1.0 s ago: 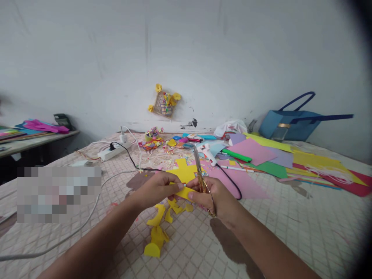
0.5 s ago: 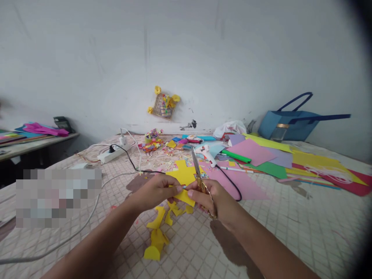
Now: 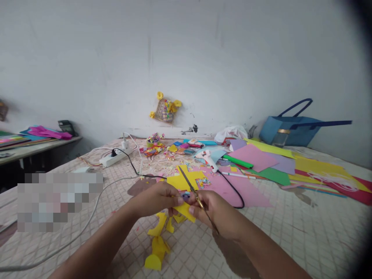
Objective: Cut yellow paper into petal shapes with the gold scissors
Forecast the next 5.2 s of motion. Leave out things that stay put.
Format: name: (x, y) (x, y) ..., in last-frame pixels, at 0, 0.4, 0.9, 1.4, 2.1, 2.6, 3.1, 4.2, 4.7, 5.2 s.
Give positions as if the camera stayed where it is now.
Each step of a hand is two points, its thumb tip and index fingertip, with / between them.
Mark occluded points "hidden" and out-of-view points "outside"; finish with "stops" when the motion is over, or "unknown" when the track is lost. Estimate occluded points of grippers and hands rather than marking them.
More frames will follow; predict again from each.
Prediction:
gold scissors: (198, 199) (196, 201) (200, 199) (203, 195) (216, 180) (209, 187) (207, 188) (202, 207) (201, 204) (200, 202)
yellow paper strip: (185, 210) (181, 211) (181, 208) (182, 202) (192, 176) (195, 177) (194, 181) (194, 175) stops
left hand: (186, 201)/(178, 215) (181, 203)/(173, 218) (178, 200)/(170, 213) (177, 194)/(170, 202) (172, 176)/(168, 182) (189, 189)/(185, 197) (187, 186)/(185, 193) (181, 183)/(179, 194) (183, 183)/(180, 194) (185, 183)/(183, 194)
right hand: (188, 212)/(189, 210) (188, 210)/(190, 213) (194, 211)/(196, 215) (194, 206)/(198, 211) (198, 182)/(203, 194) (190, 190)/(195, 199) (186, 191)/(193, 201) (191, 211)/(195, 214) (190, 212)/(197, 216) (190, 209)/(199, 214)

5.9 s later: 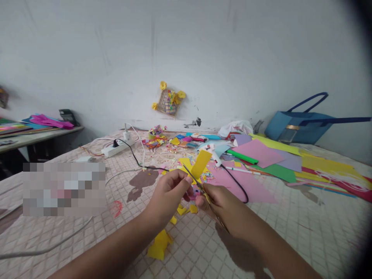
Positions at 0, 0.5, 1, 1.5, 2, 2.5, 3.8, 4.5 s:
yellow paper strip: (199, 167) (199, 167) (200, 168) (186, 167) (190, 168) (189, 168) (183, 169) (182, 171)
left hand: (193, 178)/(191, 187) (195, 182)/(194, 189) (191, 178)/(188, 183) (192, 182)/(189, 187) (191, 182)/(187, 187) (192, 182)/(189, 189) (183, 173)/(182, 181) (187, 177)/(188, 180)

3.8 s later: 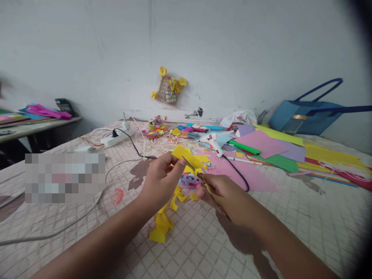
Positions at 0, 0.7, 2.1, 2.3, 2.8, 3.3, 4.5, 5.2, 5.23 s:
gold scissors: (205, 184) (206, 182) (207, 183) (207, 183) (207, 184) (208, 184) (212, 174) (219, 169) (220, 168)
yellow paper strip: (184, 157) (183, 159) (186, 165) (186, 165) (188, 169) (189, 168) (190, 176) (193, 166) (195, 166)
left hand: (184, 161)/(183, 170) (189, 165)/(190, 168) (192, 173)/(191, 176) (193, 174)/(192, 176) (194, 177)/(195, 180) (197, 174)/(194, 178) (192, 169)/(189, 174) (191, 166)/(188, 169) (193, 169)/(190, 171)
right hand: (199, 188)/(207, 197) (197, 187)/(206, 196) (195, 187)/(204, 197) (194, 188)/(202, 197) (194, 189)/(199, 197) (195, 186)/(203, 197) (196, 184)/(204, 187) (201, 174)/(205, 173) (201, 174)/(205, 174)

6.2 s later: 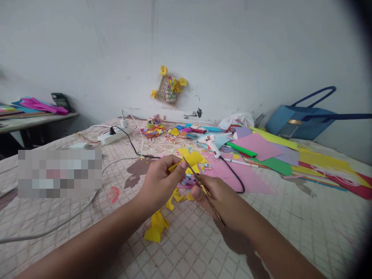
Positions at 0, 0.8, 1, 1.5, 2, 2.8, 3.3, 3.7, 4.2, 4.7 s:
yellow paper strip: (187, 162) (189, 163) (188, 162) (191, 164) (190, 168) (191, 167) (187, 168) (191, 166) (192, 168) (187, 166)
left hand: (187, 164)/(184, 174) (188, 167)/(184, 178) (188, 166)/(185, 177) (190, 169)/(187, 178) (192, 173)/(189, 182) (195, 173)/(190, 184) (188, 167)/(186, 174) (190, 171)/(188, 180) (192, 173)/(190, 179) (183, 164)/(182, 170)

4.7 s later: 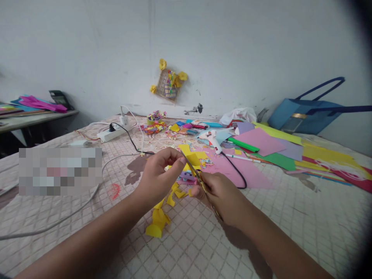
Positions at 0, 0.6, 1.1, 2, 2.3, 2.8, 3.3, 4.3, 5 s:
left hand: (184, 160)/(183, 166) (183, 162)/(183, 168) (182, 166)/(182, 172) (187, 164)/(186, 175) (188, 164)/(187, 176) (190, 166)/(188, 178) (190, 168)/(185, 183) (185, 162)/(184, 171) (188, 164)/(187, 173)

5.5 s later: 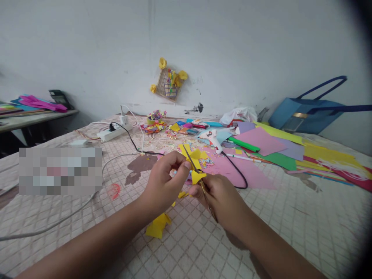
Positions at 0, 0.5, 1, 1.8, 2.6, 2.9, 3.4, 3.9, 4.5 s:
gold scissors: (201, 181) (207, 169) (216, 164) (208, 173) (211, 168) (213, 165) stops
yellow paper strip: (192, 166) (160, 135) hidden hidden hidden hidden hidden hidden hidden
curved yellow paper scrap: hidden (158, 200) (158, 200) (158, 200) (158, 200) (158, 200) (156, 203) (176, 185) (170, 185)
small yellow paper scrap: (171, 201) (171, 201) (171, 201) (171, 201) (171, 201) (171, 201) (171, 201) (171, 201) (173, 190)
left hand: (187, 163)/(186, 173) (157, 137)/(158, 146) (162, 151)/(167, 147) (178, 173)/(187, 170) (169, 199)/(182, 187) (172, 173)/(177, 175) (152, 196)/(164, 199) (169, 183)/(183, 188) (163, 182)/(172, 183)
right hand: (186, 187)/(201, 197) (200, 177)/(210, 184) (207, 169)/(217, 171) (214, 186)/(217, 182) (215, 177)/(219, 179) (214, 175)/(219, 176) stops

